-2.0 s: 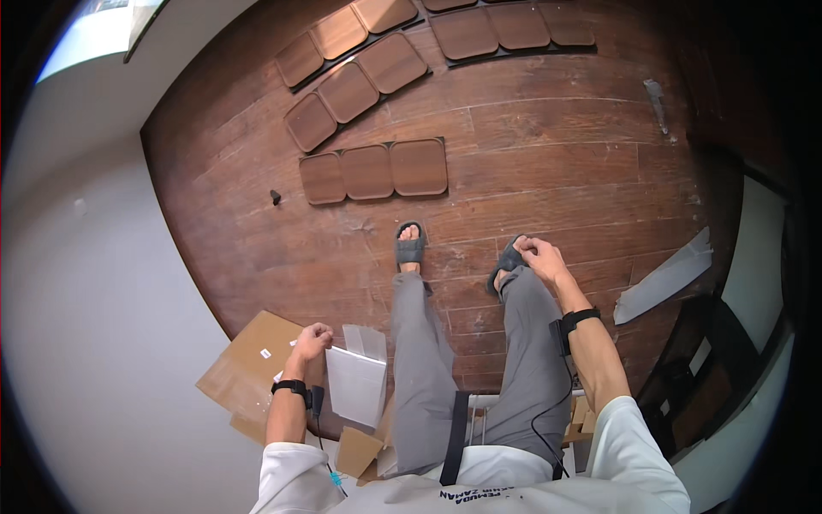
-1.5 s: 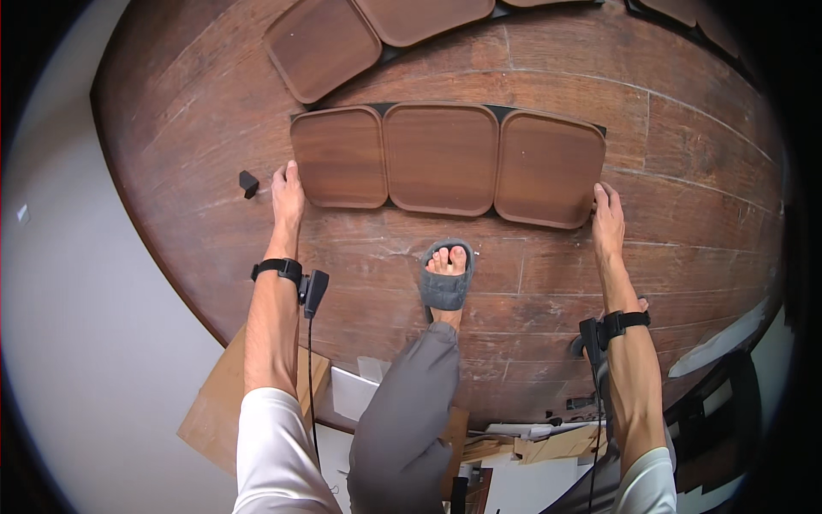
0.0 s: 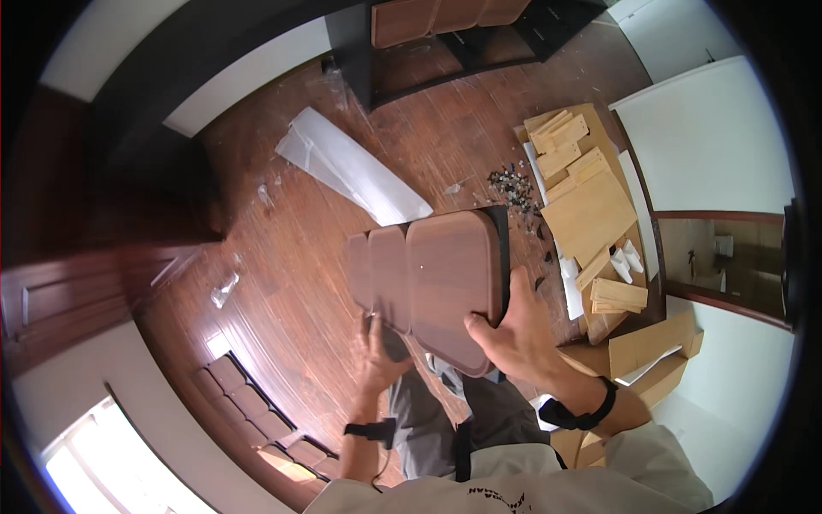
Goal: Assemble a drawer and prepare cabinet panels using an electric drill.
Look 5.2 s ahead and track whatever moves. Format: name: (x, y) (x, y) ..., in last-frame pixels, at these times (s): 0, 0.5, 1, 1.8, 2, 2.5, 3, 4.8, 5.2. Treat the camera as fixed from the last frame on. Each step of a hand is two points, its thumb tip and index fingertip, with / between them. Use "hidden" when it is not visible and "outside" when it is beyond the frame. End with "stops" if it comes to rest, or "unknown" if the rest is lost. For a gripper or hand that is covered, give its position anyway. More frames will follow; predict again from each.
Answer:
black drawer front panel with brown squares: (430, 283) (286, 218) (317, 296) (396, 231) (377, 248) (328, 286) (366, 264) (369, 259) (389, 243)
white foam sheet: (353, 167) (353, 167) (356, 206) (410, 207) (404, 205) (397, 223) (422, 209) (415, 206) (385, 248)
left hand: (408, 360)/(376, 314) (310, 261)/(291, 249) (281, 296)/(285, 291) (362, 252)/(363, 245) (345, 280)/(347, 272) (312, 335)/(306, 323) (333, 299)/(332, 286) (341, 305)/(339, 296) (356, 288)/(355, 280)
right hand: (474, 312)/(503, 285) (404, 206)/(411, 206) (411, 248)/(397, 238) (463, 241)/(458, 233) (456, 244)/(453, 234) (447, 244)/(444, 243) (454, 161)/(450, 155) (420, 239)/(413, 221) (428, 217)/(417, 213)

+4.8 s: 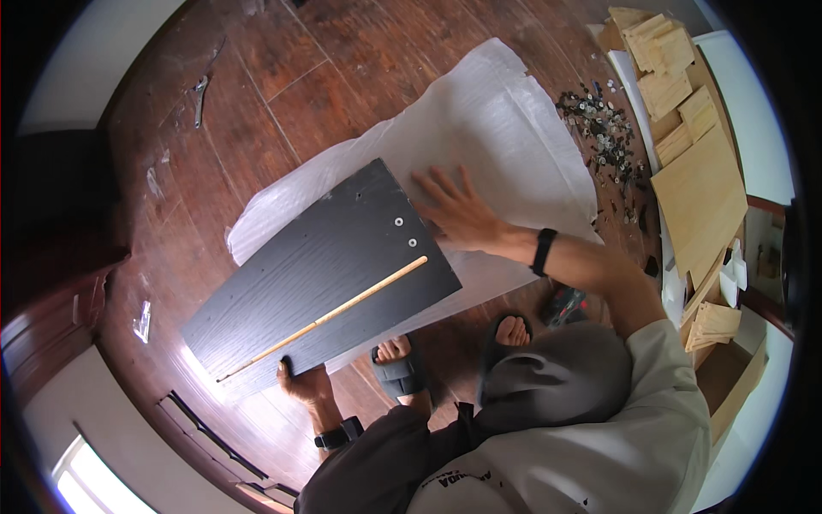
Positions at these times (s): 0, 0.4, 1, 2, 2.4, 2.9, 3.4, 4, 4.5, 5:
black drawer front panel with brown squares: (324, 276) (341, 256) (343, 229) (362, 218) stops
white foam sheet: (424, 161) (373, 234) stops
left hand: (278, 365)/(279, 342) (299, 338)/(298, 319) (329, 283)/(329, 274) (308, 276)/(317, 275) (147, 336)/(159, 325) (411, 279)/(410, 270) (485, 279)/(485, 274) (429, 283)/(428, 278) (498, 260)/(508, 262) (477, 296)/(480, 295)
right hand: (430, 229)/(412, 193) (446, 182)/(422, 174) (487, 220)/(491, 198) (619, 296)/(618, 292) (574, 223)/(581, 216) (567, 218)/(572, 213) (566, 224)/(571, 219) (599, 175)/(602, 170) (527, 275)/(527, 267) (573, 179)/(570, 177)

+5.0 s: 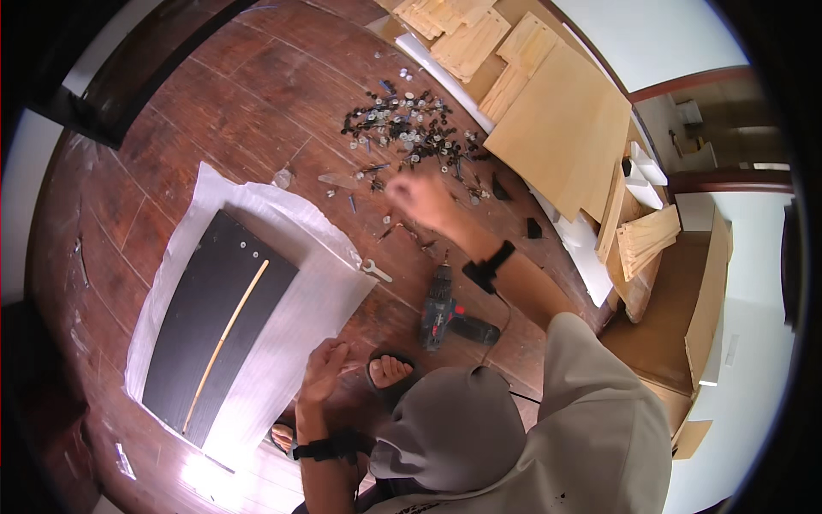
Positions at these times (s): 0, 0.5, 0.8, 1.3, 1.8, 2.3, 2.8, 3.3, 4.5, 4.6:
blue cordless drill: (439, 312) (439, 312) (439, 312) (439, 312) (439, 312) (439, 312) (439, 312) (439, 312) (343, 250) (342, 247)
small black plastic fitting: hidden hidden hidden hidden (257, 227) (277, 339) (318, 335) hidden (236, 254) (235, 254)
left hand: (345, 349)/(351, 346) (317, 358)/(321, 354) (315, 348)/(321, 342) (157, 420)/(171, 424) (167, 433)/(173, 428) (281, 345)/(279, 333) (324, 345)/(320, 336) (346, 332)/(344, 321) (247, 259)/(245, 246) (248, 257)/(246, 244)
right hand: (391, 194)/(391, 192) (397, 133)/(395, 126) (409, 125)/(408, 121) (250, 219)/(252, 218) (261, 211)/(262, 213) (289, 321)/(286, 319) (325, 326)/(322, 320) (361, 332)/(346, 325) (334, 288)/(338, 280) (335, 286)/(339, 278)

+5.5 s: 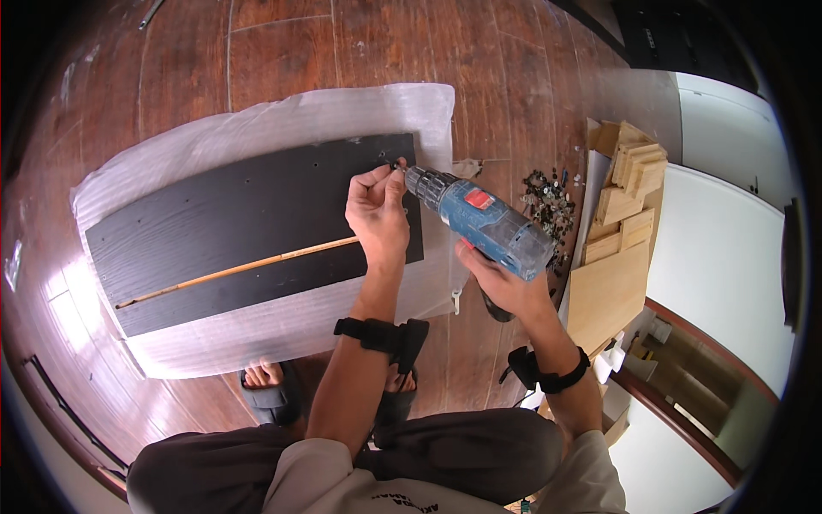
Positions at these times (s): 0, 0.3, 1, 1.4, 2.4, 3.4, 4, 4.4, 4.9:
blue cordless drill: (488, 224) (486, 206) (469, 166) (459, 161) (426, 333) stops
small black plastic fitting: (393, 164) (388, 158) (385, 159) (387, 159) (377, 155) stops
left hand: (396, 174)/(389, 171) (397, 167)/(389, 166) (390, 167)/(388, 174) (390, 164)/(385, 173) (393, 242)/(386, 234) (368, 297)/(362, 290) (372, 302)/(367, 295) (412, 298)/(409, 283) (439, 301)/(437, 290)
right hand: (462, 247)/(469, 236) (464, 235)/(470, 223) (453, 201)/(463, 197) (464, 201)/(462, 186) (430, 339)/(442, 316) (524, 217)/(525, 215) (515, 176)/(518, 168) (481, 230)/(480, 221) (469, 297)/(461, 288)

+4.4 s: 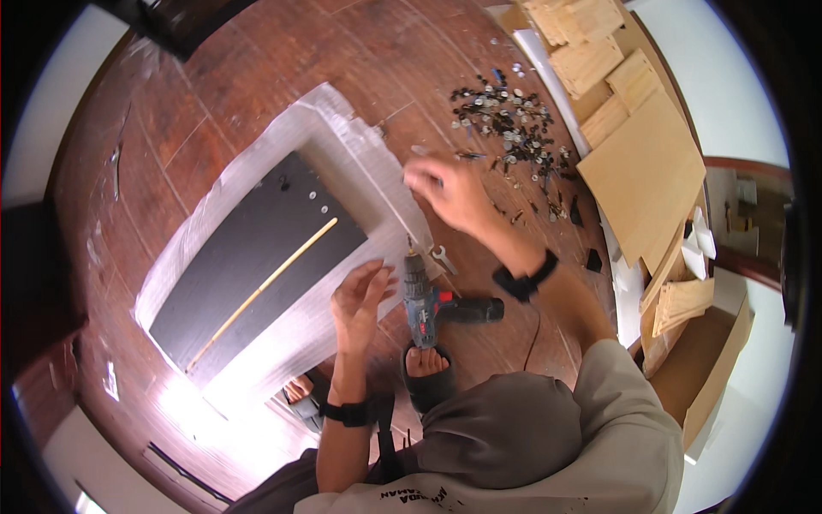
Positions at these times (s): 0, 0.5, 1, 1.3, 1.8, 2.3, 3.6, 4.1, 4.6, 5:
blue cordless drill: (421, 302) (421, 302) (421, 302) (421, 302) (428, 298) (425, 256) (230, 206) (207, 207) (210, 203) (201, 219)
small black plastic fitting: hidden (393, 261) (409, 267) (380, 262) (331, 252) (285, 244) (249, 214) (248, 218) (253, 215) (255, 219)
left hand: (381, 277)/(378, 264) (394, 269)/(392, 259) (406, 274)/(406, 258) (403, 284)/(409, 268) (338, 282)/(340, 273) (293, 251)/(290, 234) (267, 208)/(273, 224) stops
right hand: (413, 181)/(413, 172) (411, 252)/(407, 247) (420, 267)/(420, 255) (416, 280)/(412, 271) (462, 317)/(454, 278) (419, 291)/(414, 273) (278, 218)/(289, 204) (255, 206)/(273, 193) (263, 203)/(275, 182) (255, 207)/(262, 189)

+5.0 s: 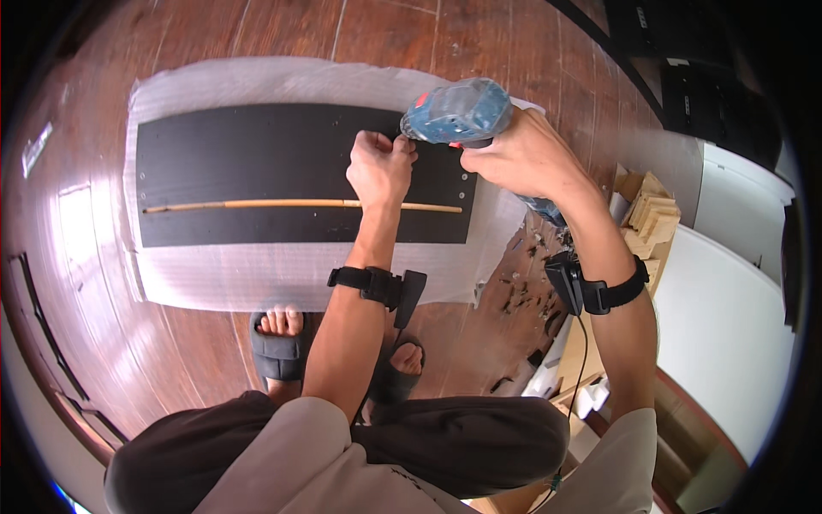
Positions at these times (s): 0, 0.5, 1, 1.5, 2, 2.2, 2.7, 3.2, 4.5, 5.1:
blue cordless drill: (459, 114) (469, 291) (461, 308) (461, 308) (461, 308) (461, 308) (461, 308) (461, 308) (551, 308) (512, 240)
small black plastic fitting: hidden hidden hidden hidden (474, 285) (463, 301) (478, 308) (472, 309) (472, 218) (408, 164)
left hand: (403, 139)/(393, 150) (388, 185)/(379, 184) (405, 218)/(397, 216) (394, 248)/(384, 245) (473, 298)/(467, 282) (462, 305)/(455, 303) (477, 303)/(473, 297) (472, 311)/(467, 303) (462, 225)/(464, 205) (399, 175)/(400, 162)
right hand: (476, 156)/(483, 146) (458, 307)/(481, 286) (524, 255)/(523, 249) (550, 205)/(552, 203) (488, 289)/(489, 279) (469, 310)/(470, 300) (483, 315)/(484, 310) (480, 313)/(484, 308) (520, 339)/(521, 334) (486, 282)/(488, 268)

